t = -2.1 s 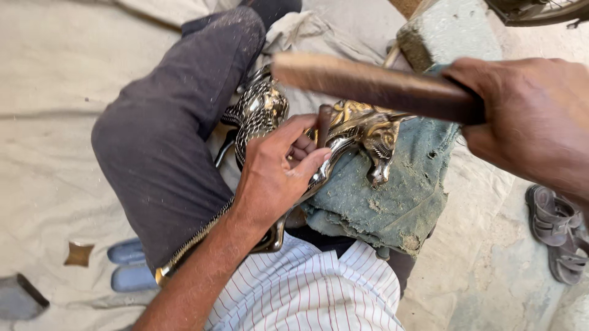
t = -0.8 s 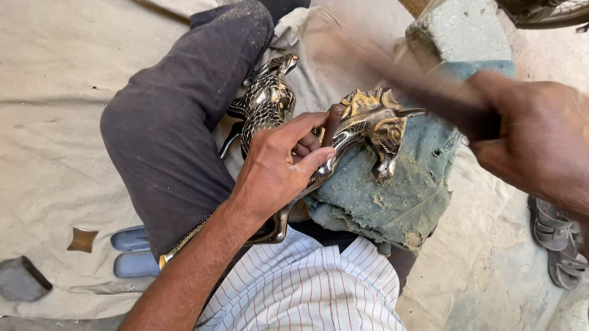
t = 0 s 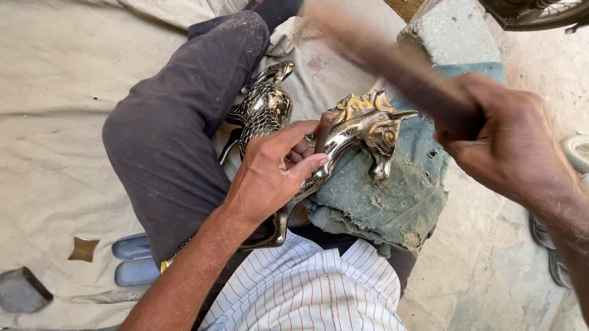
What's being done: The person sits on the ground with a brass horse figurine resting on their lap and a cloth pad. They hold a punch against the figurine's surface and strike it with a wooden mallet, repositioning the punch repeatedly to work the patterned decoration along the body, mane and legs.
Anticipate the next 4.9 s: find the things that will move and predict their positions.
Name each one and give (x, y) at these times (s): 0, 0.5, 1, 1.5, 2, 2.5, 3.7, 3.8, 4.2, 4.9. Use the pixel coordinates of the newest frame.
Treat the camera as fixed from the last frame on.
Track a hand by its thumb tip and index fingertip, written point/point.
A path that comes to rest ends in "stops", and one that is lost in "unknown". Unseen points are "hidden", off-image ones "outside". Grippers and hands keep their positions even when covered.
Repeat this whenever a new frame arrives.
dark wooden mallet stick: (400, 69) (451, 61) (462, 71) (428, 121) (417, 148) (424, 135) (413, 153) (432, 132) (443, 127) (477, 126)
short rusty metal punch: (322, 134) (323, 136) (323, 143) (326, 148) (329, 152) (329, 153) (322, 154) stops
left hand: (327, 162)/(323, 126) (325, 164)/(323, 126) (323, 168)/(319, 133) (325, 172)/(327, 135) (324, 174)/(330, 138) (321, 177)/(330, 143) (314, 180)/(325, 143) stops
right hand: (447, 132)/(445, 111) (454, 140)/(458, 112) (450, 145)/(453, 135) (454, 170)/(454, 151) (449, 180)/(456, 165) (441, 188)/(451, 175) (450, 189)/(455, 171) (450, 186)/(458, 170) (451, 187)/(455, 167) (443, 188)/(453, 179)

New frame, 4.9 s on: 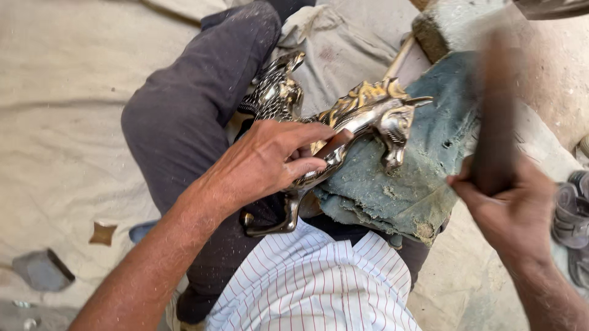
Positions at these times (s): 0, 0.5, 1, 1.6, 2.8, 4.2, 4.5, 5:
dark wooden mallet stick: (497, 115) (416, 147) (530, 173) (536, 215) (416, 148) (478, 130) (439, 146) (431, 134)
short rusty metal punch: (333, 145) (330, 148) (326, 140) (251, 98) (336, 147) (315, 152) (311, 164) (308, 155)
left hand: (322, 171)/(341, 134) (321, 169)/(337, 134) (322, 167)/(329, 129) (275, 125)/(261, 95) (328, 167)/(339, 126) (306, 177)/(320, 136) (304, 180)/(321, 145) (303, 179)/(313, 143)
right hand: (460, 180)/(471, 171) (450, 197)/(458, 171) (455, 180)/(473, 169) (476, 190)/(506, 193) (464, 188)/(464, 160) (442, 190)/(456, 172) (459, 198)/(453, 171) (451, 175)/(455, 139)

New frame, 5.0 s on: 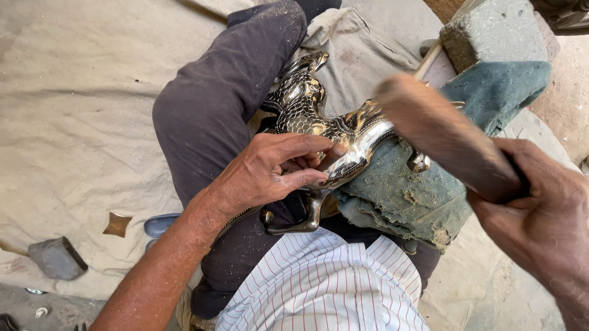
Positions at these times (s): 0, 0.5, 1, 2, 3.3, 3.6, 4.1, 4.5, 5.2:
dark wooden mallet stick: (453, 143) (417, 159) (414, 159) (415, 162) (410, 164) (540, 161) (423, 148) (542, 131) (545, 152)
short rusty metal punch: (331, 157) (329, 160) (329, 163) (326, 160) (323, 160) (324, 152) (324, 154) (321, 153) (317, 152)
left hand: (324, 181)/(337, 145) (321, 182)/(333, 147) (320, 182)/(333, 148) (321, 180)/(331, 142) (316, 180)/(327, 142) (315, 175)/(327, 137) (317, 178)/(328, 141) (314, 175)/(323, 136) (311, 174)/(317, 133)
right hand: (472, 184)/(478, 149) (476, 192)/(470, 162) (487, 201)/(480, 175) (484, 201)/(474, 175) (467, 206)/(460, 170) (463, 181)/(480, 169) (462, 193)/(465, 161) (464, 172)/(486, 150) (461, 175)/(479, 161)

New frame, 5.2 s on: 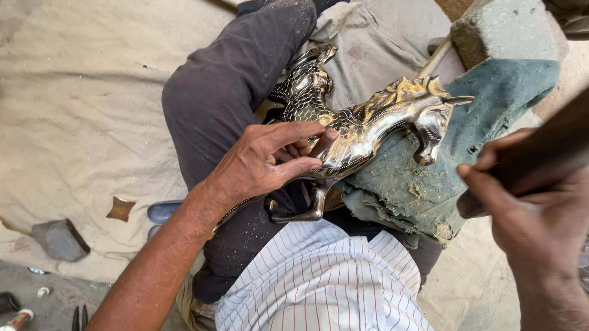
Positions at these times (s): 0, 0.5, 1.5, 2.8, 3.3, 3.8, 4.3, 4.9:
dark wooden mallet stick: (550, 149) (533, 102) (545, 208) (499, 180) (429, 184) (429, 188) (547, 232) (542, 195)
short rusty metal punch: (322, 144) (318, 147) (353, 152) (357, 160) (354, 160) (355, 163) (353, 162) (346, 128)
left hand: (316, 166)/(324, 125) (316, 167)/(324, 130) (342, 171)/(362, 136) (343, 175)/(370, 143) (340, 177)/(363, 141) (341, 179)/(365, 145) (338, 178)/(365, 145) (340, 153)/(349, 118)
right hand: (465, 171)/(484, 157) (469, 167)/(484, 147) (486, 199)/(510, 196) (439, 216)/(452, 210) (425, 229)/(447, 220) (430, 232)/(449, 222) (473, 212)/(492, 215) (472, 184)/(495, 174)

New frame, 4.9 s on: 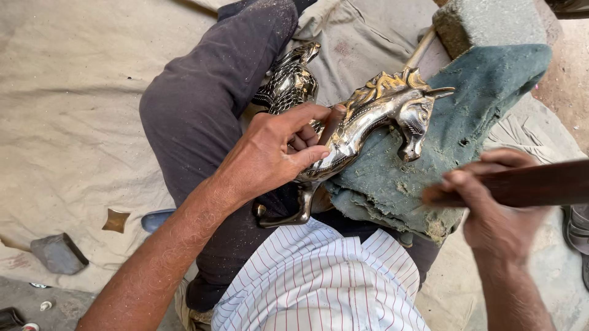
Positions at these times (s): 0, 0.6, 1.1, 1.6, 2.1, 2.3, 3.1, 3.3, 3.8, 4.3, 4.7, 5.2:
dark wooden mallet stick: (538, 186) (431, 142) (533, 103) (425, 138) (532, 187) (562, 170) (556, 59) (454, 90) (429, 103) (557, 41) (428, 108) (506, 50)
short rusty metal punch: (330, 127) (343, 145) (334, 149) (332, 145) (317, 128) (321, 125) (336, 136) (335, 137) (326, 139) (324, 138) stops
left hand: (326, 152)/(333, 116) (335, 165)/(350, 127) (325, 166)/(341, 135) (323, 166)/(337, 130) (315, 155)/(319, 114) (318, 155)/(323, 113) (322, 161)/(340, 122) (323, 166)/(341, 125) (318, 163)/(332, 120) (316, 162)/(331, 120) (318, 162)/(329, 119) (316, 161)/(327, 117)
right hand: (465, 177)/(489, 165) (470, 185)/(470, 159) (466, 174)/(482, 161) (476, 188)/(482, 146) (457, 181)/(483, 170) (487, 180)/(533, 167) (472, 141)/(481, 109) (485, 152)/(483, 125) (480, 143)/(466, 109) (474, 129)/(481, 88) (503, 150)/(490, 116) (490, 124)/(494, 81)

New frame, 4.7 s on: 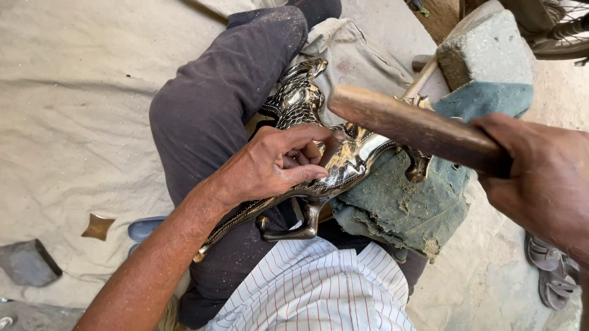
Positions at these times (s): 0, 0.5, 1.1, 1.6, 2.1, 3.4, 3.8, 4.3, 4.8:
dark wooden mallet stick: (423, 131) (500, 88) (544, 100) (431, 123) (492, 104) (417, 135) (428, 108) (543, 103) (562, 87)
short rusty metal punch: (330, 150) (329, 150) (332, 148) (333, 146) (334, 148) (324, 148) (318, 150) (316, 149) (312, 146)
left hand: (324, 175)/(336, 136) (322, 175)/(336, 134) (322, 172)/(337, 131) (322, 172)/(336, 133) (324, 172)/(336, 132) (315, 173)/(329, 133) (312, 174)/(328, 137) (310, 175)/(324, 136) (308, 172)/(316, 130)
right hand: (489, 174)/(479, 144) (482, 152)/(489, 114) (469, 158)/(490, 128) (477, 171)/(479, 151) (458, 168)/(468, 141) (477, 177)/(471, 147) (467, 162)/(470, 123) (465, 150)/(490, 121) (457, 133)/(473, 114)

